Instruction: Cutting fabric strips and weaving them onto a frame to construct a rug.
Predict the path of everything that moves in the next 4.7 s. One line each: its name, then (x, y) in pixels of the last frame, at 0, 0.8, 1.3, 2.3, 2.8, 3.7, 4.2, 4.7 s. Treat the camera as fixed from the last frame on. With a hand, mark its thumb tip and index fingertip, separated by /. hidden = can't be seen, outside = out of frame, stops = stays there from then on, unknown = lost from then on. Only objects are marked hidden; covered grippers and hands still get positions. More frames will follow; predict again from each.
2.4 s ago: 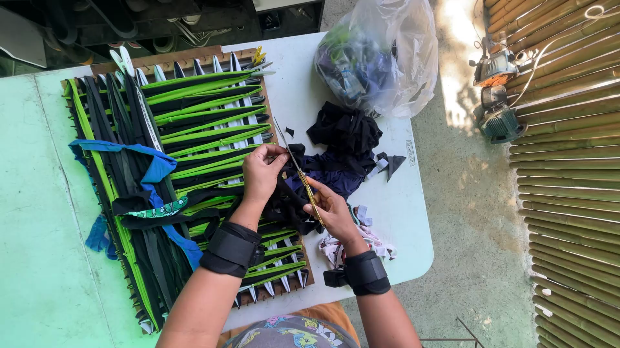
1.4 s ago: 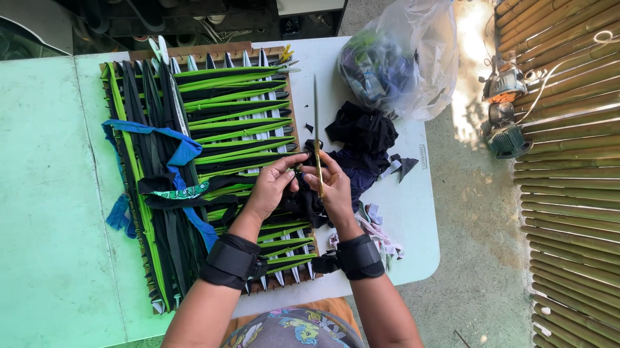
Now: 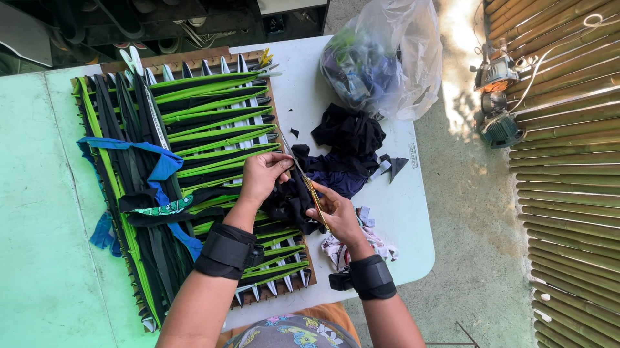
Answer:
gold-handled scissors: (305, 180) (326, 166) (307, 178) stops
long black fabric strip with green patch: (213, 196) (221, 201) (225, 199) (252, 205) (244, 183) (202, 95) (179, 79) (185, 80)
blue fabric strip: (165, 166) (165, 166) (165, 166) (165, 166) (165, 166) (135, 71) (154, 51) (175, 65)
left hand: (291, 160)/(291, 160) (197, 215)/(195, 195) (165, 194)/(156, 199) (166, 193)/(157, 190) (186, 140)/(168, 112) (125, 28)/(130, 37) (140, 12)/(144, 4) (188, 93)/(193, 97)
right hand: (306, 213)/(311, 183) (335, 196)/(328, 177) (242, 236)/(265, 237) (241, 213)/(236, 204) (220, 210)/(228, 174) (165, 64)/(169, 51) (155, 49)/(164, 56) (163, 50)/(175, 61)

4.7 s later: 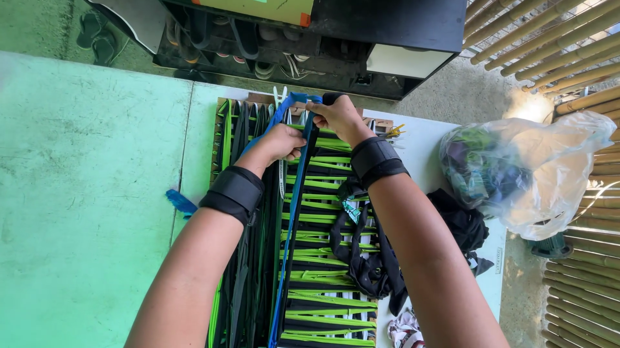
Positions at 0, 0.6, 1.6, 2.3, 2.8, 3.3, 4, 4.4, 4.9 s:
long black fabric strip with green patch: (315, 133) (329, 138) (310, 135) (313, 124) (307, 113) (305, 120) (296, 124) (296, 124) (298, 119)
blue fabric strip: (308, 116) (304, 133) (300, 106) (293, 105) (290, 102) (290, 101) (288, 102) (286, 106) (286, 107)
left hand: (305, 140)/(306, 144) (312, 158)/(291, 161) (311, 139)/(300, 133) (293, 132)/(300, 137) (305, 130)/(298, 132) (299, 129)/(297, 129) (290, 133)/(292, 118) (293, 145)/(293, 121) (299, 156)/(297, 121)
right hand: (308, 103)/(313, 115) (323, 115)/(337, 127) (303, 118)/(311, 119) (314, 97)/(304, 101) (312, 99)/(321, 95) (309, 110)/(302, 107) (298, 113)/(299, 106) stops

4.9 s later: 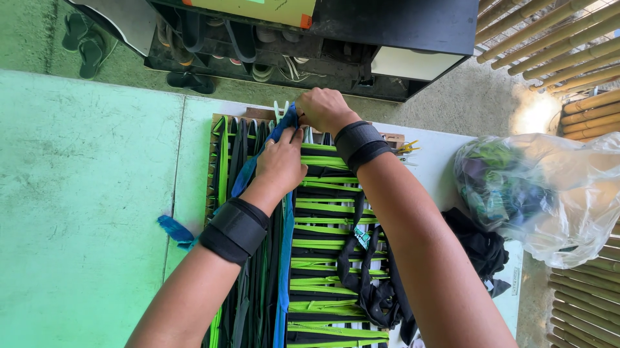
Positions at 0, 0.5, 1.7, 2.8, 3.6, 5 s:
long black fabric strip with green patch: (300, 128) (305, 128) (347, 145) (350, 147) (355, 201) (349, 341)
blue fabric strip: (289, 116) (293, 117) (306, 151) (309, 151) (317, 238) (213, 334)
white clothespin: (280, 110) (280, 110) (289, 110) (309, 113) (302, 118) (302, 118)
left hand: (302, 167)/(299, 131) (308, 168)/(302, 133) (291, 109)/(278, 104) (313, 115)/(294, 101) (317, 256)/(310, 254) (222, 341)/(227, 332)
right hand: (301, 125)/(305, 115) (313, 124)/(313, 116) (314, 169)/(308, 154) (317, 170)/(310, 152) (356, 219)/(353, 218) (417, 333)/(419, 318)

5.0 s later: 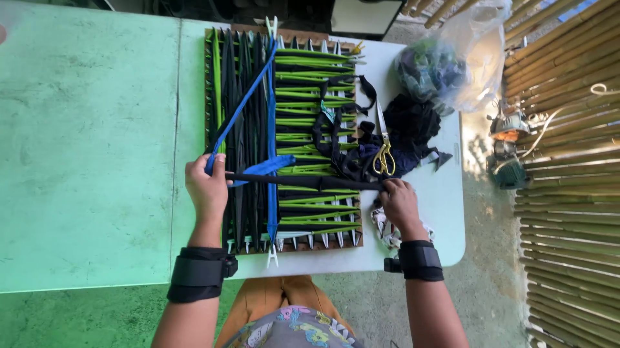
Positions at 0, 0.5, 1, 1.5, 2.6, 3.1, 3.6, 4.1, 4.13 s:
long black fabric strip with green patch: (325, 183) (349, 166) (323, 242) (360, 220) (361, 218) (364, 218) (359, 218) stops
blue fabric strip: (215, 153) (306, 158) (324, 150) (305, 161) (296, 162) (292, 169) stops
left hand: (222, 156)/(226, 157) (326, 245)/(323, 240) (285, 238)/(279, 233) (302, 240)/(295, 229) (297, 221)/(297, 227) (300, 223)/(291, 229) (288, 231)/(293, 237) (303, 272)/(301, 274) (302, 272)/(301, 274)
right hand: (383, 193)/(384, 183) (311, 203)/(318, 206) (340, 201)/(333, 204) (308, 221)/(308, 228) (305, 246)/(309, 251) (297, 241)/(305, 217) (305, 234)/(303, 229) (295, 241)/(302, 238) (295, 242)/(301, 238)

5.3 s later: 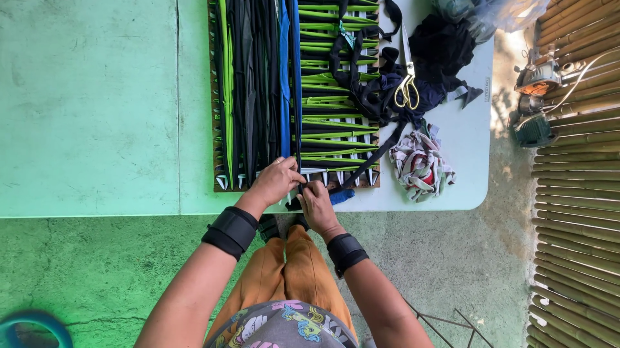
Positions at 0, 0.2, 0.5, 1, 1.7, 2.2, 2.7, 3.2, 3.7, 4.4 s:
long black fabric strip with green patch: (370, 161) (369, 164) (372, 159) (376, 153) (377, 150) (379, 148) (379, 148) (381, 146) (335, 135) (339, 156)
blue fabric strip: (297, 102) (296, 101) (296, 100) (298, 97) (298, 92) (297, 93) (298, 90) (315, 170) (332, 128) (324, 142)
white clothespin: (288, 197) (288, 197) (288, 197) (289, 194) (290, 189) (302, 182) (302, 189) stops
left hand: (298, 184)/(304, 181) (297, 185)/(301, 185) (298, 180)/(298, 182) (300, 174)/(296, 175) (296, 201)/(282, 200) (310, 193)/(295, 198) (283, 185)/(278, 195) (305, 177)/(307, 169) (326, 155)/(321, 147) (326, 128)/(320, 125)
right hand: (297, 196)/(304, 194) (300, 197)/(306, 196) (302, 200)/(308, 199) (311, 170)/(316, 168) (306, 163)/(312, 161) (306, 164)/(310, 160) (305, 165)/(311, 161) (330, 181)/(334, 175) (349, 124)/(353, 113) (356, 136)/(358, 134)

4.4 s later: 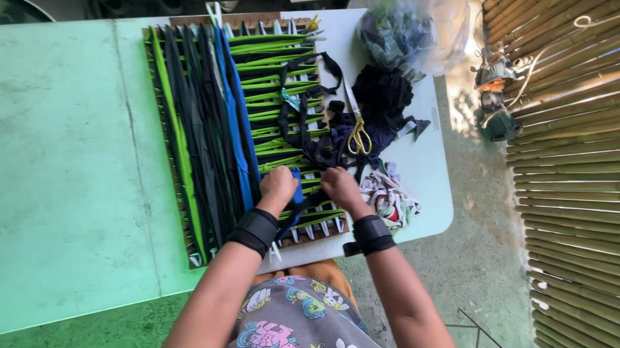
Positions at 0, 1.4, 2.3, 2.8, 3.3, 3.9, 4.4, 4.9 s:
gold-handled scissors: (358, 120) (358, 120) (358, 120) (365, 119) (363, 126) (345, 142) (308, 149) (304, 140)
long black fabric strip with green patch: (315, 198) (298, 126) stops
blue fabric strip: (294, 193) (293, 198) (296, 197) (282, 191) (287, 182) (278, 194) (282, 193) (288, 192)
left hand: (294, 180)/(288, 178) (297, 162)/(295, 157) (313, 161)/(309, 160) (283, 152)/(279, 152) (290, 158)/(286, 154) (276, 161)/(271, 149) (287, 166)/(282, 163) (287, 167)/(280, 157)
right hand: (324, 183)/(326, 180) (321, 148)/(319, 147) (317, 158)/(317, 158) (353, 149)/(356, 142) (359, 151)/(364, 134) (339, 163)/(345, 144) (297, 176)/(305, 153) (294, 166)/(304, 141)

